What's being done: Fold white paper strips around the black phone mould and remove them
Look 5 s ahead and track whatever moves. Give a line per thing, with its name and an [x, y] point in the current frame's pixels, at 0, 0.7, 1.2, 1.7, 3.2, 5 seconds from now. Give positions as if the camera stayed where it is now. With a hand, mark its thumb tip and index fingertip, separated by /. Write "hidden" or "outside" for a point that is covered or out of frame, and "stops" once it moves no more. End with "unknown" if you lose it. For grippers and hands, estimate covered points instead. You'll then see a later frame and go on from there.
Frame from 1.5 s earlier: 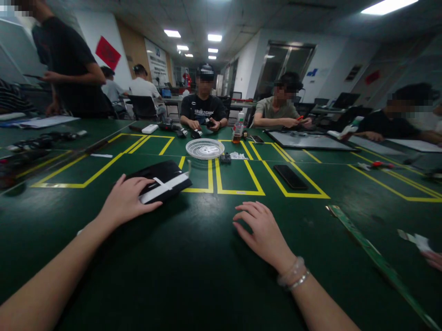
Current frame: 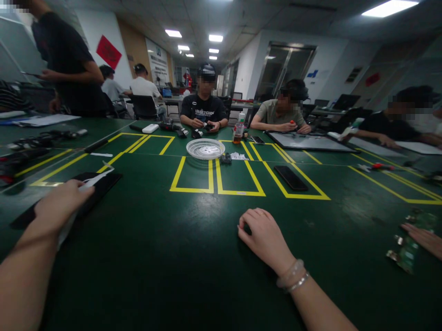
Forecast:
black plastic mould plate: [73, 195] [73, 195] [68, 200] [97, 190] [204, 224] hidden
white paper strip: [83, 188] [198, 230] [219, 205] [227, 195] [198, 234] hidden
left hand: [96, 186]/[90, 193] [184, 232]/[201, 220] [118, 192]/[97, 192] [118, 191]/[105, 186] [192, 245]/[198, 238] unknown
right hand: [243, 226]/[242, 230] [226, 242]/[219, 235] [242, 222]/[239, 218] [249, 213]/[244, 205] [229, 244]/[221, 240] [251, 223]/[249, 228]

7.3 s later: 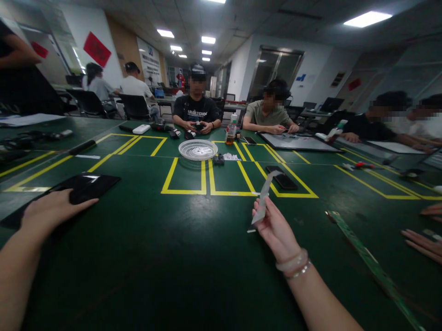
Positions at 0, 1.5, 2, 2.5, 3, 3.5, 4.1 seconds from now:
black plastic mould plate: [64, 198] [191, 230] [193, 230] [177, 205] [89, 191] [74, 196] [71, 200]
white paper strip: [263, 198] [192, 236] [189, 238] [169, 213] [94, 196] [87, 197] [127, 192]
left hand: [96, 199]/[76, 200] [193, 262]/[203, 243] [192, 259]/[202, 226] [172, 228]/[175, 199] [115, 193]/[97, 186] [106, 195]/[87, 191] [136, 197]/[136, 187]
right hand: [264, 198]/[263, 197] [220, 245]/[210, 241] [219, 246]/[210, 236] [225, 235]/[216, 219] [229, 233]/[221, 220] [229, 232]/[222, 221] [228, 229]/[219, 213]

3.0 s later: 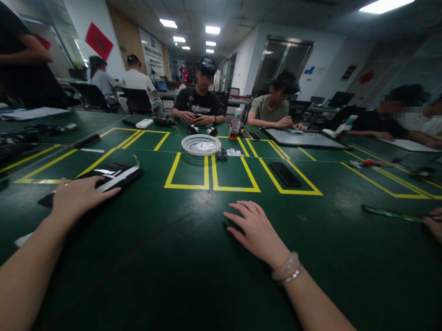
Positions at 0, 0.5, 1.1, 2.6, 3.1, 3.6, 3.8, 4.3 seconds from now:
black plastic mould plate: [95, 184] [81, 188] [78, 191] [80, 190] [95, 186] [195, 222] [197, 219] [194, 218]
white paper strip: [100, 188] [93, 190] [132, 185] [241, 191] [239, 189] [236, 186] [231, 186] [195, 222]
left hand: [120, 186]/[103, 179] [111, 188]/[93, 183] [140, 191]/[140, 181] [121, 189]/[108, 183] [122, 185]/[100, 174] [191, 253]/[202, 217] [196, 251]/[204, 215] [176, 225]/[193, 217]
right hand: [232, 227]/[224, 214] [232, 226]/[225, 215] [231, 223]/[222, 208] [252, 206]/[253, 203] [252, 204]/[251, 200] [252, 202]/[251, 195] [247, 203]/[245, 194] [223, 230]/[214, 223]

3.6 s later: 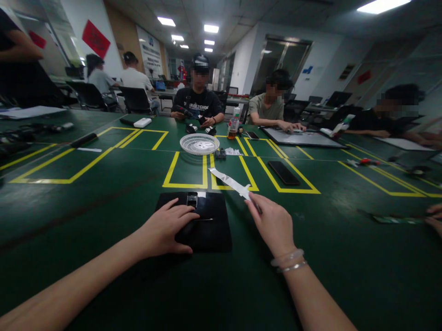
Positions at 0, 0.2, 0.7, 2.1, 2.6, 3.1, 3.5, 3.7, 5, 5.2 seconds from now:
black plastic mould plate: [193, 222] [195, 218] [192, 218] [125, 181] [66, 190] [63, 193] [63, 193] [63, 193] [67, 192] [101, 182]
white paper strip: [234, 185] [229, 186] [193, 221] [129, 190] [84, 190] [90, 188] [120, 180] [164, 193] [226, 186] [226, 186]
left hand: [190, 252]/[200, 217] [194, 251]/[202, 214] [174, 225]/[191, 217] [143, 193]/[134, 179] [104, 185]/[80, 185] [105, 188]/[88, 191] [131, 182]/[127, 173] [160, 200]/[163, 188] [104, 189]/[96, 187] [122, 187]/[107, 172]
right hand: [250, 201]/[249, 194] [246, 202]/[243, 193] [221, 229]/[212, 222] [227, 225]/[217, 216] [234, 216]/[230, 209] [235, 216]/[231, 209] [233, 216]/[225, 204] [226, 223]/[217, 210] [244, 205]/[241, 197] [245, 204]/[242, 196]

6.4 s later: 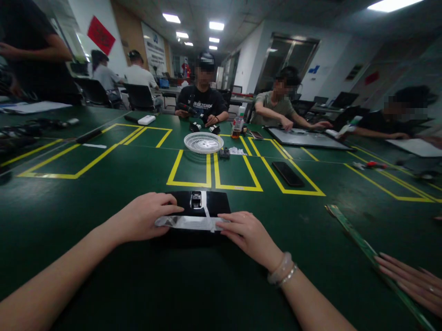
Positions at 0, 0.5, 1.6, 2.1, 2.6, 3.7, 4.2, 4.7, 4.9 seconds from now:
black plastic mould plate: [197, 215] [196, 218] [90, 178] [73, 184] [73, 186] [73, 186] [74, 186] [117, 176] [160, 185]
white paper strip: [193, 222] [190, 229] [95, 182] [88, 186] [90, 184] [194, 219] [206, 203] [212, 194] [237, 174]
left hand: [165, 223]/[182, 211] [188, 248]/[199, 207] [116, 179]/[99, 177] [106, 183]/[86, 181] [102, 183]/[90, 180] [173, 217]/[184, 204] [105, 184]/[87, 176] [125, 178]/[109, 165] [156, 203]/[157, 176]
right hand: [224, 231]/[216, 224] [220, 238]/[214, 229] [229, 227]/[220, 220] [229, 226]/[222, 219] [229, 226]/[221, 220] [221, 233]/[210, 224] [228, 225]/[223, 217] [236, 213]/[231, 203] [259, 195]/[257, 185]

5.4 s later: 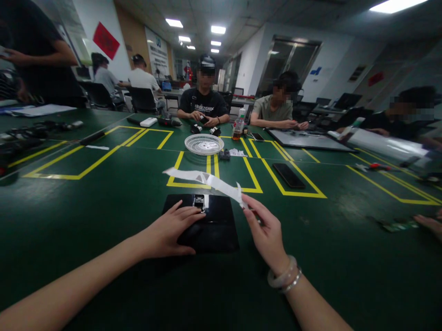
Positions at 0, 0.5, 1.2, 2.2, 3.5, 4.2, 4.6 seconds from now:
black plastic mould plate: [200, 223] [197, 220] [196, 222] [69, 186] [66, 189] [88, 183] [95, 181]
white paper strip: [211, 181] [194, 228] [195, 230] [83, 184] [193, 222] [257, 207] [256, 183]
left hand: [191, 252]/[207, 215] [189, 237]/[196, 230] [191, 251]/[203, 216] [104, 184]/[83, 190] [183, 225]/[188, 215] unknown
right hand: [246, 210]/[240, 197] [222, 236]/[213, 232] [228, 224]/[220, 217] [236, 215]/[229, 211] [218, 235]/[208, 218] [260, 194]/[260, 190] [266, 195]/[257, 194]

